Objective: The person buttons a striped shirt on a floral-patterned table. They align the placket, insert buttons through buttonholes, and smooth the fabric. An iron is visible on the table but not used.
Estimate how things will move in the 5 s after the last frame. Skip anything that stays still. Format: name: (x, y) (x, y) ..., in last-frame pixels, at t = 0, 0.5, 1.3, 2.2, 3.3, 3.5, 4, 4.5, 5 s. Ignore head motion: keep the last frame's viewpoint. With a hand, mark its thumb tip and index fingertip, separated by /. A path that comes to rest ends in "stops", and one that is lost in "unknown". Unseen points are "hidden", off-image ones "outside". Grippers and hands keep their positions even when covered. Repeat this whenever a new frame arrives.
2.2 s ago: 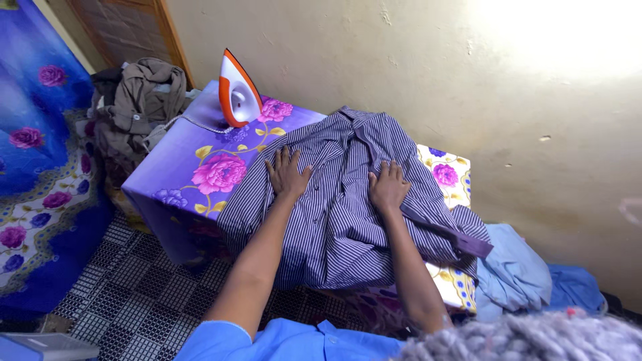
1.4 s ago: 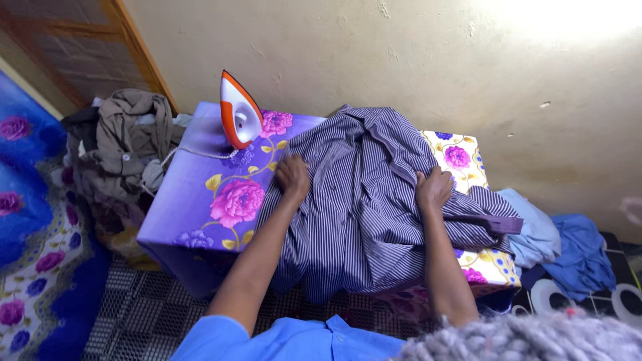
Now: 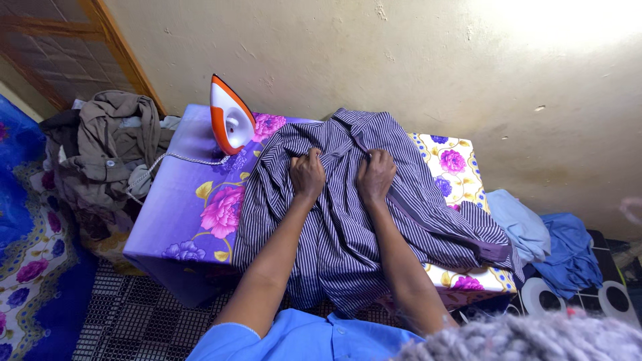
purple striped shirt: (343, 203) (347, 202) (357, 202) (358, 204) (356, 203) (358, 203) (355, 204) stops
left hand: (319, 157)/(318, 155) (341, 161)/(340, 158) (356, 162)/(355, 155) (359, 160)/(356, 162) (357, 164)/(355, 161) (358, 165)/(354, 161) (356, 162)/(354, 161) (356, 165)/(360, 158) (339, 158)/(335, 159)
right hand: (363, 160)/(370, 152) (361, 158)/(365, 159) (366, 167)/(367, 162) (368, 164)/(369, 165) (366, 145)/(372, 146) (362, 148)/(369, 146) (365, 160)/(369, 160) (360, 167)/(367, 166) (360, 164)/(364, 164)

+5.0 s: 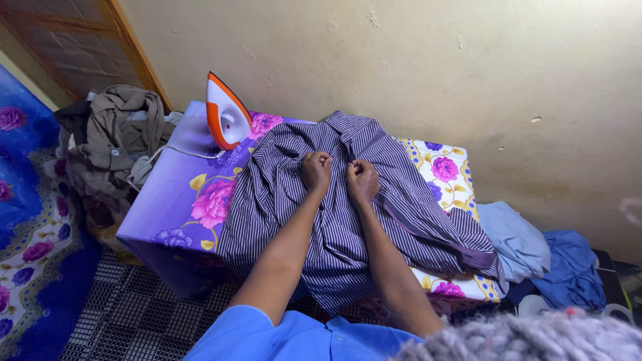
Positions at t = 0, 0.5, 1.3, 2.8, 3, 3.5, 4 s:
left hand: (331, 158)/(327, 159) (341, 157)/(338, 159) (339, 161)/(339, 159) (349, 120)/(348, 123) (351, 124)/(352, 122) (316, 161)/(312, 152) (324, 150)/(318, 148)
right hand: (351, 165)/(354, 165) (346, 157)/(348, 156) (349, 163)/(350, 162) (350, 157)/(359, 152) (355, 163)/(362, 152) (355, 161)/(359, 158) (355, 166)/(357, 161)

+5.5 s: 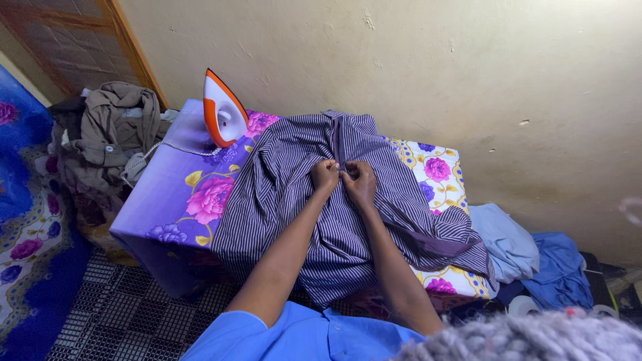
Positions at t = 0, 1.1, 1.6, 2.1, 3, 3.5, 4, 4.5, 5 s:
purple striped shirt: (341, 204) (339, 204) (339, 203) (339, 205) (340, 204) (341, 204) (340, 204) (341, 199) (347, 172)
left hand: (337, 163)/(335, 162) (337, 165)/(337, 164) (337, 163)/(336, 160) (328, 167)/(328, 167) (338, 170)/(337, 169) (338, 167)/(338, 166) (340, 165)/(338, 167) (301, 151)/(277, 128) (312, 109)/(292, 92)
right hand: (343, 173)/(349, 165) (349, 165)/(353, 164) (336, 174)/(347, 169) (342, 173)/(347, 171) (347, 169)/(348, 168) (343, 172)/(347, 171) (345, 167)/(343, 168) (378, 159)/(403, 155) (401, 121)/(418, 111)

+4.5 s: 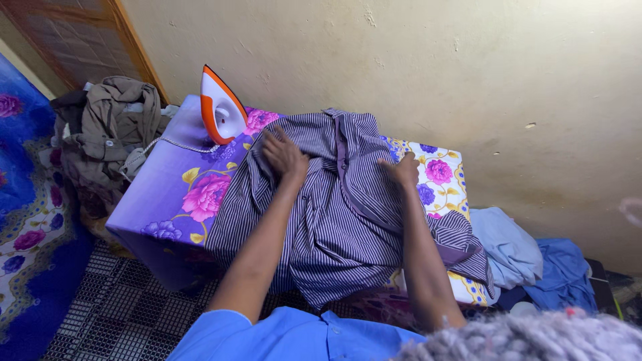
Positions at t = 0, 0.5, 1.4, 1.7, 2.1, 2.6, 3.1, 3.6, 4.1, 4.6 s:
purple striped shirt: (341, 201) (348, 173) (332, 180) (334, 179) (338, 178) (347, 186) (342, 187) (343, 189) (345, 187) (355, 191)
left hand: (302, 150)/(278, 127) (314, 109)/(295, 91) (297, 127)/(294, 138) (292, 153)/(287, 139) (283, 128)/(281, 138) (335, 159)/(331, 200) (357, 212)/(333, 197) (337, 221)/(338, 219) (354, 219)/(342, 208) (336, 229)/(330, 234)
right hand: (381, 161)/(406, 157) (405, 122)/(421, 113) (338, 174)/(347, 166) (343, 177)/(354, 163) (350, 180)/(362, 170) (356, 202)/(361, 198) (429, 201)/(437, 201) (503, 149)/(510, 154) (393, 193)/(398, 185) (396, 194)/(397, 185)

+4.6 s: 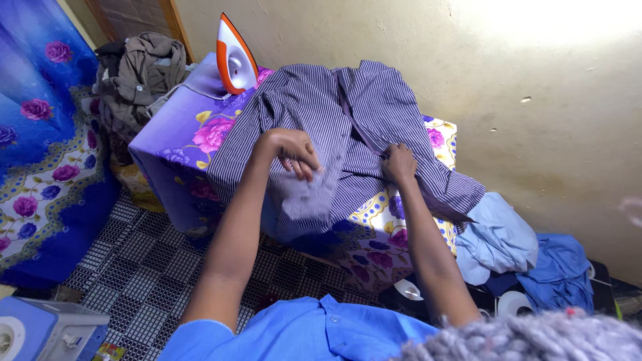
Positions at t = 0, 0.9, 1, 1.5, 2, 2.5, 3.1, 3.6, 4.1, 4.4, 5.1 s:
left hand: (316, 169)/(311, 173) (345, 158)/(340, 149) (346, 154)/(337, 144) (349, 148)/(348, 132) (352, 152)/(356, 141) (347, 148)/(340, 141) (342, 152)/(336, 153) (346, 152)/(344, 151) (344, 149)/(337, 145) stops
right hand: (386, 161)/(388, 152) (366, 148)/(372, 144) (362, 144)/(368, 139) (366, 139)/(370, 141) (375, 143)/(379, 146) (362, 148)/(368, 144) (359, 143)/(366, 145) (353, 146)/(356, 146) (351, 147)/(353, 148) stops

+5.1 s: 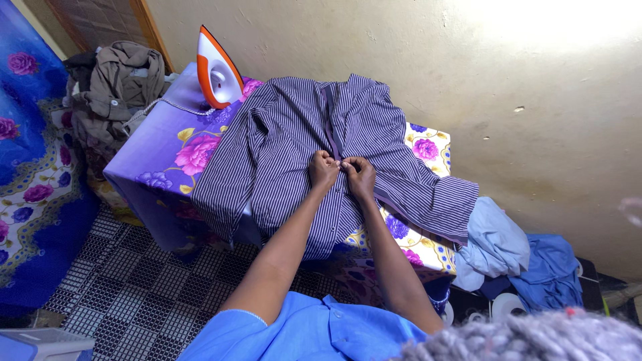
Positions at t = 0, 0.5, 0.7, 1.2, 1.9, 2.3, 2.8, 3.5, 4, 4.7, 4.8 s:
left hand: (339, 161)/(329, 156) (335, 161)/(326, 157) (334, 164)/(325, 156) (353, 192)/(351, 180) (343, 189)/(338, 184) (344, 196)/(336, 195) (351, 187)/(346, 190) (344, 187)/(342, 188) (349, 188)/(345, 186) (339, 171)/(328, 167) (337, 152)/(325, 148)
right hand: (345, 163)/(346, 161) (360, 170)/(360, 166) (368, 179)/(366, 173) (367, 183)/(371, 179) (367, 190)/(372, 186) (372, 187)/(374, 184) (356, 189)/(361, 189) (352, 190)/(352, 191) (351, 194)/(356, 192) (359, 195)/(369, 188) (359, 198)/(374, 184)

